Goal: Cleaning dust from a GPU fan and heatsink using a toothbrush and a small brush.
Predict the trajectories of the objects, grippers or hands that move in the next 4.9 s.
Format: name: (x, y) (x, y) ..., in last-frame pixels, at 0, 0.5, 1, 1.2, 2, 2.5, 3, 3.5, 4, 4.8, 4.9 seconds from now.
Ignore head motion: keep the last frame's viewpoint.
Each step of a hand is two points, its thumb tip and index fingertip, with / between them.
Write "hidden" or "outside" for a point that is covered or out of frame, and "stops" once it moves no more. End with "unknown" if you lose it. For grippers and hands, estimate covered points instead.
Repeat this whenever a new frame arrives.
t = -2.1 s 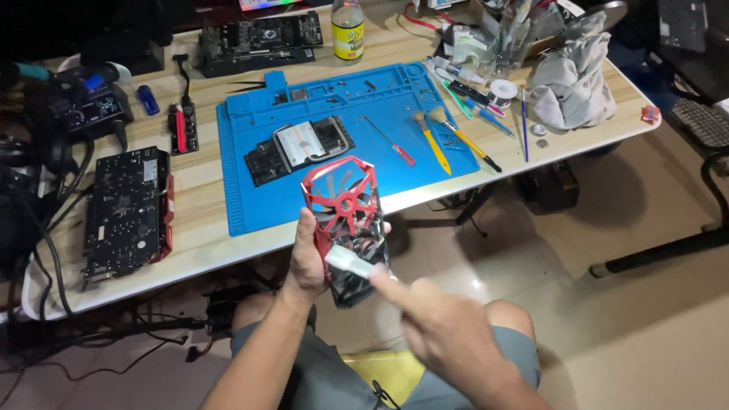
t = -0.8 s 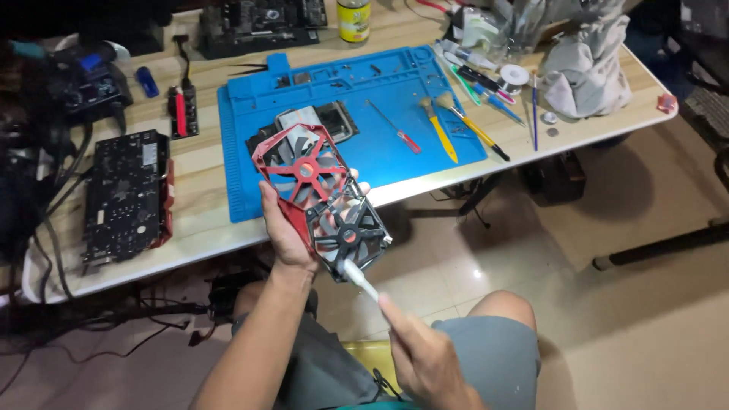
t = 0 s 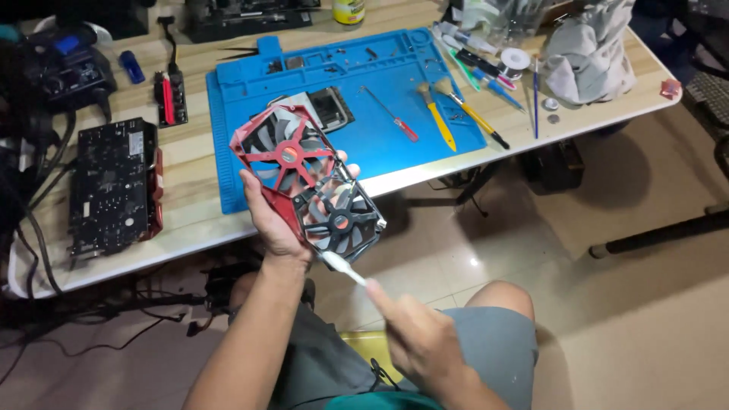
red and black dual-fan GPU shroud: (310, 184) (305, 193) (298, 190) (297, 191) (292, 205) (291, 188) (263, 185) (272, 183) (285, 193) (312, 235) (317, 241)
white toothbrush: (362, 282) (404, 269) (384, 275) (384, 276) (368, 248) (375, 241) (383, 254) (412, 262) (422, 238) (494, 155) (500, 131)
left hand: (242, 172)/(317, 142) (239, 178)/(309, 149) (241, 210)/(252, 161) (253, 230)/(245, 173) (262, 240)/(240, 181) (259, 247)/(233, 196) (221, 237)/(195, 181) (200, 211)/(244, 138) (215, 209)/(288, 155) (264, 236)/(320, 197) (274, 239)/(331, 206)
right hand: (395, 315)/(378, 287) (436, 299)/(413, 270) (409, 321)/(394, 277) (400, 319)/(392, 272) (367, 285)/(370, 240) (380, 281)/(375, 235) (411, 300)/(391, 260) (447, 281)/(422, 253) (458, 265)/(432, 236) (508, 189)/(503, 162) (514, 163)/(508, 135)

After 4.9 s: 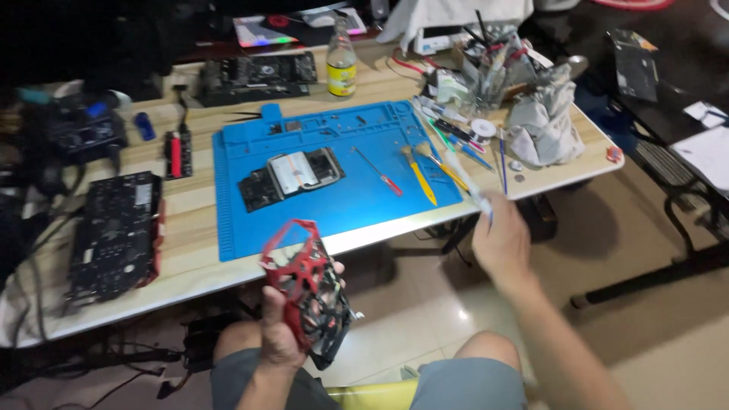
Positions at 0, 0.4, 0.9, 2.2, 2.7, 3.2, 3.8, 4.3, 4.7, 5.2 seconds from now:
red and black dual-fan GPU shroud: (309, 293) (352, 227) (345, 209) (340, 209) (340, 209) (340, 209) (340, 209) (349, 208) (349, 204) (355, 266)
white toothbrush: (474, 191) (457, 159) (469, 167) stops
black electric air blower with nozzles: (23, 211) (23, 211) (23, 211) (23, 211) hidden hidden (411, 375) (411, 381) (425, 376) (438, 387)
left hand: (269, 291)/(323, 259) (374, 263)/(336, 204) (380, 233)/(354, 191) (22, 239)/(41, 265) unknown
right hand: (488, 219)/(481, 195) (478, 177)/(462, 169) (466, 329)/(461, 318) (447, 343)/(444, 334) (447, 341)/(442, 331) outside/(326, 381) (440, 386)/(412, 341) (440, 401)/(406, 349) (452, 399)/(419, 353) (471, 407)/(435, 355)

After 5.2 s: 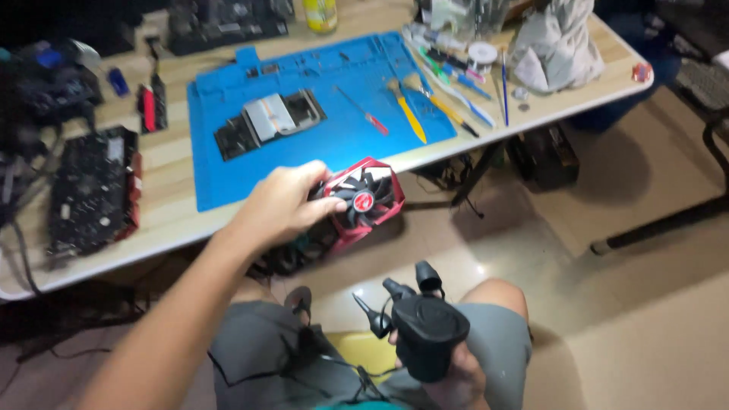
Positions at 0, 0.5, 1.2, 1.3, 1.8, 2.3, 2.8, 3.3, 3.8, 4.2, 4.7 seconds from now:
red and black dual-fan GPU shroud: (339, 216) (342, 269) (354, 262) (357, 268) (363, 271) (356, 266) (359, 279) (362, 274) (365, 245) (373, 235) (366, 206)
black electric air blower with nozzles: (427, 334) (414, 330) (390, 343) (394, 335) (399, 315) (406, 317) (417, 302) (403, 302) (419, 332) (457, 338) (439, 267)
left hand: (343, 207)/(323, 196) (329, 245)/(326, 257) (340, 246)/(341, 257) (345, 254)/(348, 251) (358, 265)/(357, 254) (341, 250)/(347, 249) (351, 273)/(352, 269) (355, 268)/(358, 263) (346, 239)/(355, 227) (349, 219)/(362, 211) (339, 186)/(355, 177)
right hand: (458, 353)/(425, 303) (432, 351)/(409, 303) (401, 371)/(381, 324) (404, 360)/(387, 314) (414, 332)/(391, 287) (417, 333)/(399, 297) (426, 321)/(413, 279) (414, 323)/(392, 283) (430, 362)/(414, 310) (474, 389)/(463, 313) (455, 302)/(438, 222)

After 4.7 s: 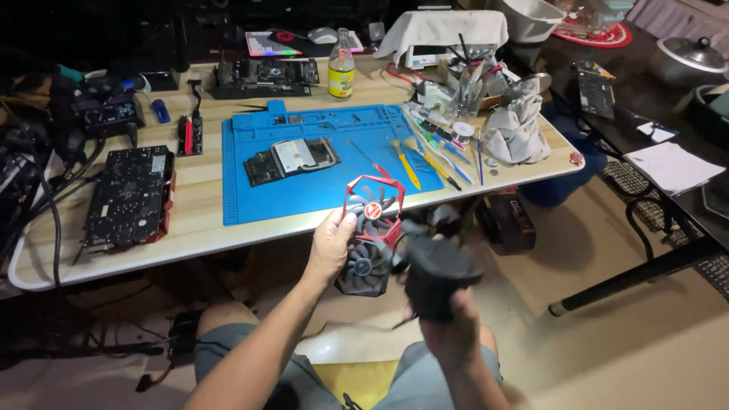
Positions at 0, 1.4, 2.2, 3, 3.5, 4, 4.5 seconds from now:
red and black dual-fan GPU shroud: (368, 236) (352, 267) (328, 283) (320, 266) (328, 276) (323, 291) (325, 296)
black electric air blower with nozzles: (437, 277) (455, 311) (416, 303) (380, 360) (351, 355) (370, 323) (418, 283)
left hand: (352, 214)/(363, 209) (351, 229)/(361, 249) (322, 253)/(380, 274) (296, 230)/(367, 241) (336, 252)/(368, 268) (326, 259)/(373, 282) (319, 262)/(380, 293)
right hand: (452, 301)/(434, 245) (449, 407)/(413, 360) (434, 317)/(402, 286) (403, 368)/(369, 336) (377, 366)/(340, 331) (400, 325)/(359, 302) (445, 284)/(400, 258)

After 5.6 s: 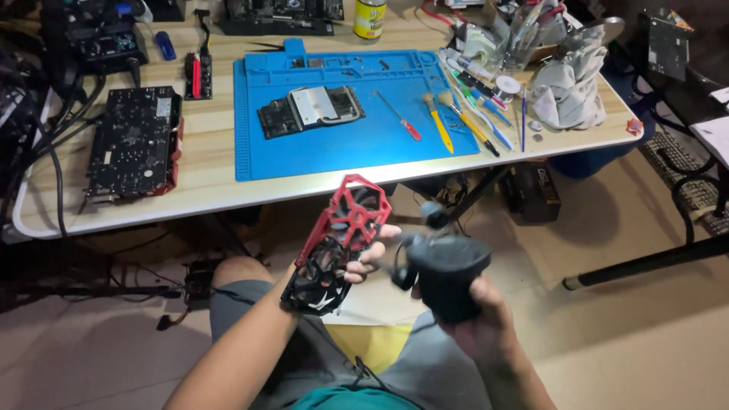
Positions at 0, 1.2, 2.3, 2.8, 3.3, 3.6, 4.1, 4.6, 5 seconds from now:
red and black dual-fan GPU shroud: (337, 245) (383, 235) (383, 247) (374, 238) (338, 266) (342, 270) (339, 284) (337, 284) (333, 272)
black electric air blower with nozzles: (448, 276) (464, 307) (448, 293) (444, 328) (451, 311) (419, 343) (434, 303) (447, 284) (458, 297)
left hand: (345, 210)/(400, 233) (380, 222)/(383, 204) (375, 227)/(376, 225) (358, 207)/(368, 207) (339, 243)/(387, 255) (367, 250)/(383, 264) (372, 268)/(369, 276) (373, 265)/(376, 285) (340, 238)/(391, 269)
right hand: (471, 291)/(433, 263) (490, 325)/(462, 283) (475, 307)/(437, 265) (477, 334)/(445, 292) (484, 339)/(436, 287) (469, 344)/(421, 297) (467, 325)/(418, 282) (483, 300)/(434, 252) (494, 299)/(440, 268)

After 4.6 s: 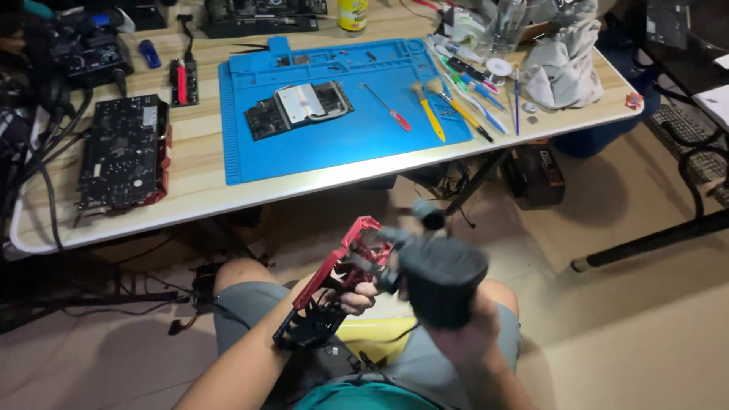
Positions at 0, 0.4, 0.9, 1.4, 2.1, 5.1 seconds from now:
red and black dual-fan GPU shroud: (334, 285) (329, 272) (332, 279) (336, 242) (365, 267) (321, 226)
black electric air blower with nozzles: (441, 280) (454, 292) (452, 286) (409, 351) (451, 315) (454, 326)
left hand: (369, 263)/(373, 283) (334, 238)/(388, 267) (348, 246)/(389, 267) (350, 207)/(365, 229) (370, 248)/(368, 237) (309, 225)/(303, 208)
right hand: (477, 296)/(427, 248) (490, 294)/(435, 263) (484, 293)/(433, 253) (448, 361)/(394, 327) (486, 323)/(435, 287) (483, 322)/(432, 312)

